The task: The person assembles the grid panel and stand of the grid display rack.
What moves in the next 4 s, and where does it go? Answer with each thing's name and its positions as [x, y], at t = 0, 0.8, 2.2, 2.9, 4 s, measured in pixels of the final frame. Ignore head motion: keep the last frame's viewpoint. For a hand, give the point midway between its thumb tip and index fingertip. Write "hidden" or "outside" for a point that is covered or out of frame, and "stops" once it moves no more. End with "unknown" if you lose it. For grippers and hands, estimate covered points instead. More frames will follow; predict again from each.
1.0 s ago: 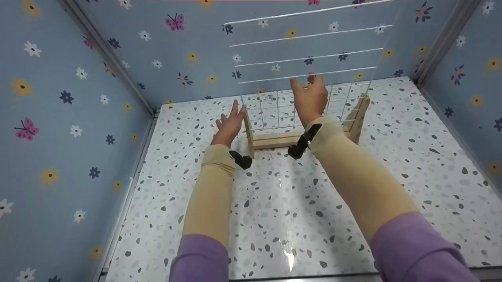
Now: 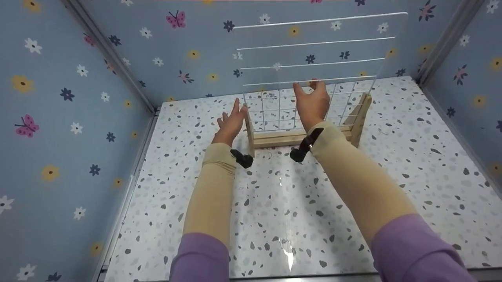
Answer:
white wire grid panel: [310, 76] [310, 80] [308, 86] stops
right hand: [297, 79] [296, 83] [295, 91] [293, 96] [360, 95]

